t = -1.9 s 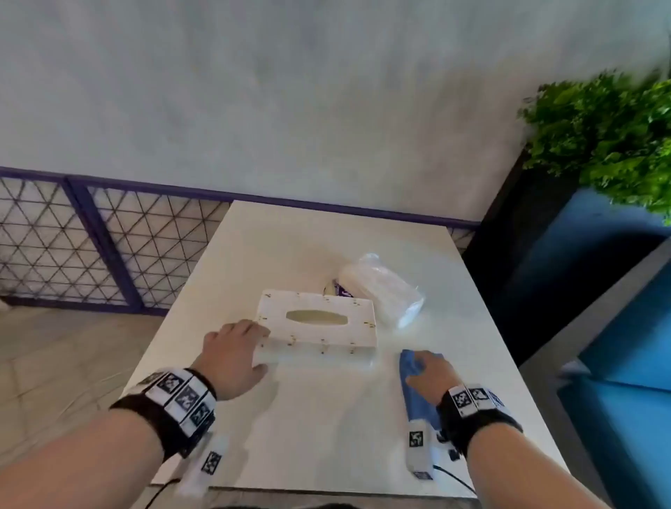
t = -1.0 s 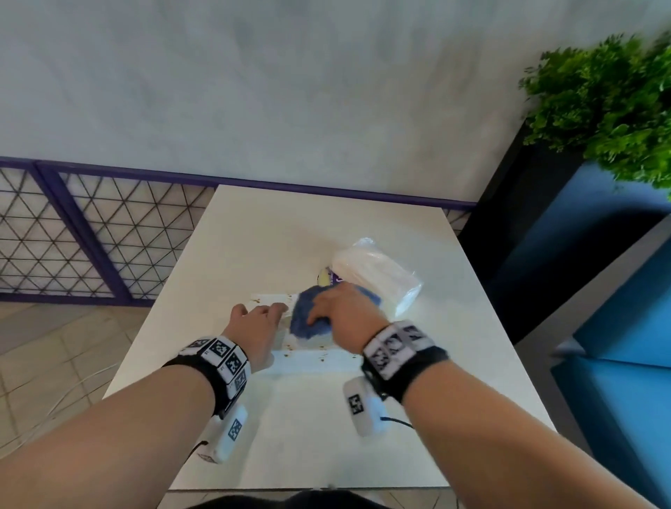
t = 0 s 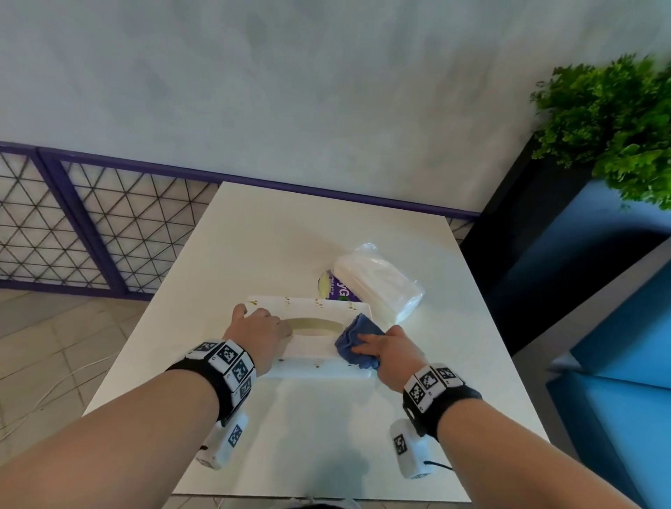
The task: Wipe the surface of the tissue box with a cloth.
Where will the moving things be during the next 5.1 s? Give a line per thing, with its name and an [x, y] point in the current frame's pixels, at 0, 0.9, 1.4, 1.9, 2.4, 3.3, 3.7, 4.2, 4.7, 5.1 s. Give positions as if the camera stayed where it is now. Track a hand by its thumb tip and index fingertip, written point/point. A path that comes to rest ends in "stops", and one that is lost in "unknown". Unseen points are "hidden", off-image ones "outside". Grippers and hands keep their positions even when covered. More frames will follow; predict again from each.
white tissue box cover: [309, 334] [315, 338] [321, 342] [331, 343] [324, 336] [327, 332] [326, 343] [317, 360] [314, 359] [312, 361]
blue cloth: [358, 341] [354, 322] [426, 360] [394, 333] [342, 319] [339, 375] [349, 394] [389, 333] [346, 324] [344, 319]
left hand: [263, 347]/[288, 329] [263, 348]/[285, 337] [293, 337]/[314, 315] [322, 407]/[329, 358] [325, 410]/[328, 360] [328, 411]/[317, 324] [325, 413]/[326, 346] [318, 369]/[306, 325] [312, 373]/[297, 322] [310, 374]/[298, 322]
right hand: [377, 354]/[349, 349] [365, 343]/[344, 324] [435, 346]/[406, 339] [408, 327]/[383, 309] [340, 346]/[330, 313] [343, 387]/[325, 368] [362, 400]/[340, 398] [401, 323]/[385, 310] [355, 346]/[342, 322] [351, 345]/[339, 309]

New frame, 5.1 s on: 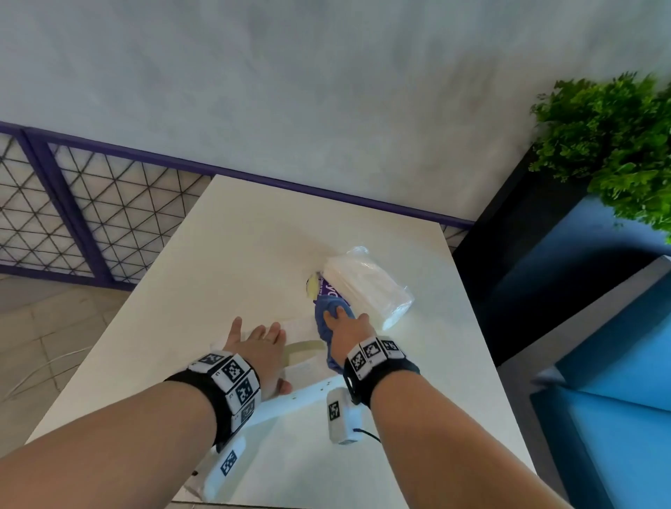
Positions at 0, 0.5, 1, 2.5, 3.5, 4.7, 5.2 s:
white tissue box cover: [294, 365] [294, 364] [292, 365] [288, 369] [295, 304] [307, 329] [292, 277]
blue cloth: [330, 323] [327, 319] [331, 322] [391, 400] [318, 292] [382, 315] [383, 296]
left hand: [291, 379]/[282, 324] [290, 378]/[281, 323] [291, 380]/[282, 324] [259, 380]/[288, 358] [298, 276]/[307, 268] [319, 345]/[321, 309] [293, 324]/[308, 262]
right hand: [335, 350]/[325, 312] [334, 350]/[321, 312] [336, 351]/[326, 312] [407, 391]/[388, 378] [304, 306]/[313, 261] [375, 286]/[380, 289] [413, 270]/[402, 271]

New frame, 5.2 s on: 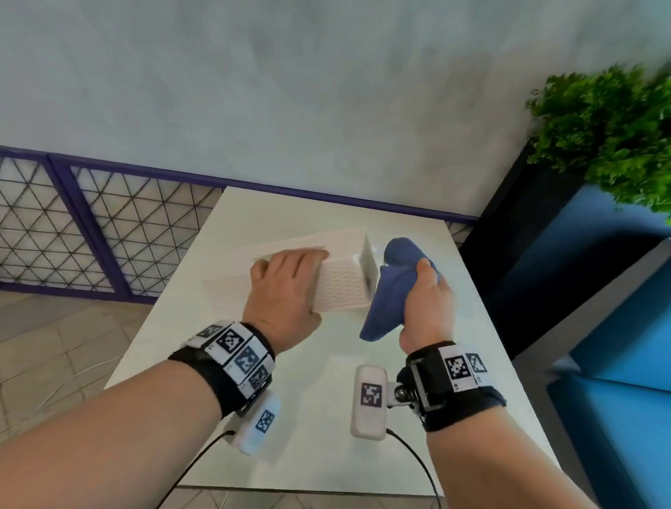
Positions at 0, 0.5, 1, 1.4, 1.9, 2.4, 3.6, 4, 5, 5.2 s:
white tissue box cover: [309, 273] [332, 291] [328, 293] [326, 295] [315, 269] [319, 272] [317, 273] [317, 273] [322, 281] [322, 282]
blue cloth: [394, 285] [368, 287] [376, 296] [374, 312] [369, 275] [391, 249] [411, 282] [384, 263] [362, 277] [380, 296]
left hand: [312, 316]/[323, 258] [317, 311]/[322, 267] [313, 315]/[315, 268] [324, 354]/[331, 249] [269, 302]/[276, 251] [284, 304]/[288, 254] [253, 317]/[256, 253] [282, 333]/[269, 225] [299, 319]/[294, 258] [294, 322]/[289, 258]
right hand: [421, 259]/[410, 262] [375, 249]/[372, 232] [386, 250]/[373, 262] [360, 275]/[370, 293] [387, 239]/[378, 235] [369, 245]/[378, 227] [391, 269]/[401, 241] [360, 294]/[376, 237] [368, 253]/[360, 230] [394, 268]/[381, 260]

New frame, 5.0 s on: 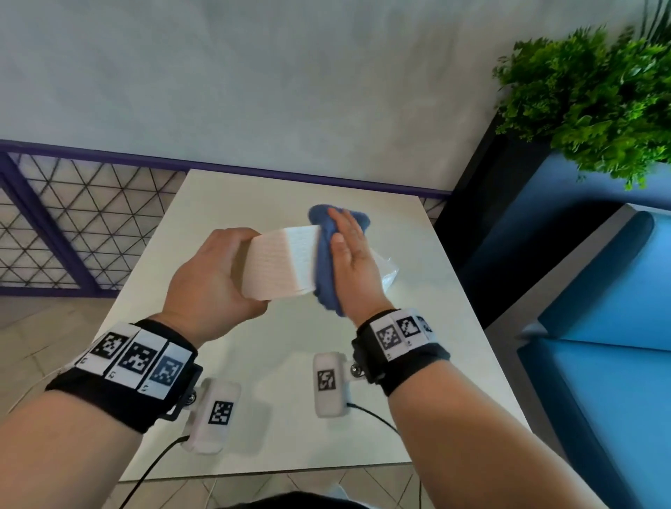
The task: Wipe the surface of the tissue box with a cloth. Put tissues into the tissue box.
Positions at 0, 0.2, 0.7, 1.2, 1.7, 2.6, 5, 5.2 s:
white tissue box cover: [288, 262] [283, 266] [256, 319] [271, 311] [258, 311] [266, 305] [159, 276] [159, 276]
blue cloth: [329, 255] [351, 274] [384, 375] [382, 359] [343, 367] stops
clear plastic tissue pack: [387, 273] [387, 273] [387, 273] [387, 273] [387, 273] [387, 273] [319, 231] [203, 273]
left hand: [267, 303]/[257, 239] [261, 306]/[251, 240] [283, 356]/[293, 313] [294, 380]/[316, 338] [274, 393]/[272, 378] [279, 391]/[285, 364] unknown
right hand: [335, 231]/[326, 207] [364, 245]/[352, 238] [393, 349]/[387, 320] [385, 367]/[382, 349] [271, 361]/[258, 275] [304, 349]/[267, 282] [325, 259]/[350, 225] [228, 287]/[238, 270]

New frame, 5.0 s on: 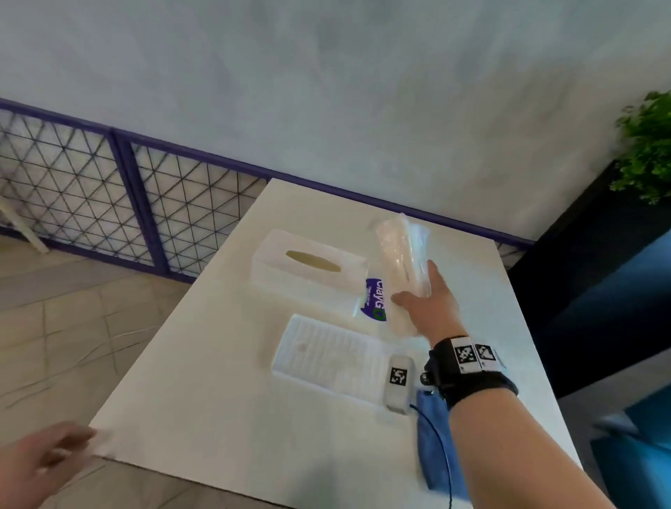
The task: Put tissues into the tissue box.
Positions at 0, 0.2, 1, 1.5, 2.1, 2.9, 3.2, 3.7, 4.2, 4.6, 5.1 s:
clear plastic tissue pack: [405, 268] [298, 291] [228, 376] [210, 379] [203, 377] [192, 384] [183, 384] stops
white ribbed box base: [333, 359] [333, 359] [333, 363] [273, 401] stops
stack of white tissues: hidden hidden hidden hidden hidden [212, 379] [232, 371] [358, 396] [373, 430] [373, 360] [370, 389]
right hand: [397, 294]/[428, 262] [300, 305]/[311, 289] [338, 382]/[332, 364] [271, 378]/[281, 370] [277, 352]/[278, 348] [256, 349]/[263, 354] [318, 324]/[316, 314] [405, 362]/[406, 351] [402, 432]/[403, 414] [398, 363]/[401, 361] [430, 367]/[427, 368]

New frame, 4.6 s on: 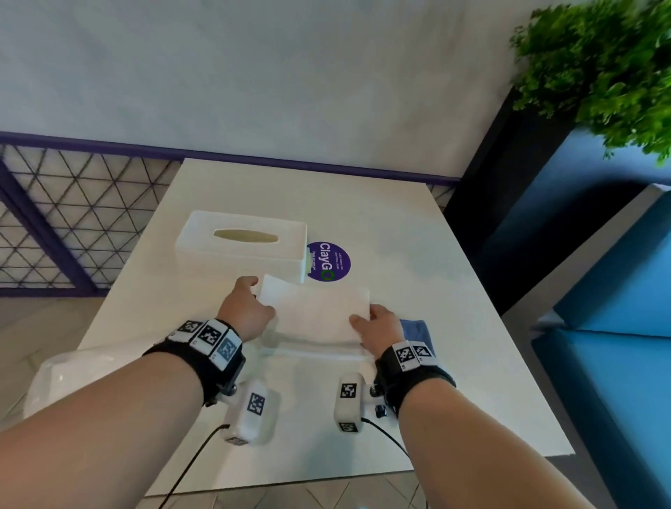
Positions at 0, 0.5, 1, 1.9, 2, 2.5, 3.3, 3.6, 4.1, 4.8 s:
clear plastic tissue pack: [84, 373] [84, 373] [106, 392] [64, 401] [93, 383] [76, 396] stops
stack of white tissues: [313, 313] [312, 341] [312, 341] [312, 341] [312, 341] [312, 341] [312, 341] [312, 341] [312, 341] hidden
stack of white tissues: hidden hidden hidden [167, 326] [202, 281] [276, 288] [299, 369] [313, 305] [305, 313] [313, 311]
left hand: [272, 308]/[255, 277] [228, 300]/[227, 284] [165, 379]/[154, 339] [166, 397]/[122, 333] [176, 391]/[126, 327] [193, 287]/[250, 293] [256, 383]/[246, 349] [274, 306]/[254, 276] [252, 289]/[242, 266] [157, 405]/[115, 356]
right hand: [352, 316]/[355, 313] [383, 311]/[382, 313] [211, 347]/[216, 338] [213, 286]/[226, 274] [244, 251]/[255, 239] [326, 261]/[333, 247] [343, 382]/[350, 356] [357, 313]/[367, 300] [355, 303]/[364, 290] [178, 343]/[201, 334]

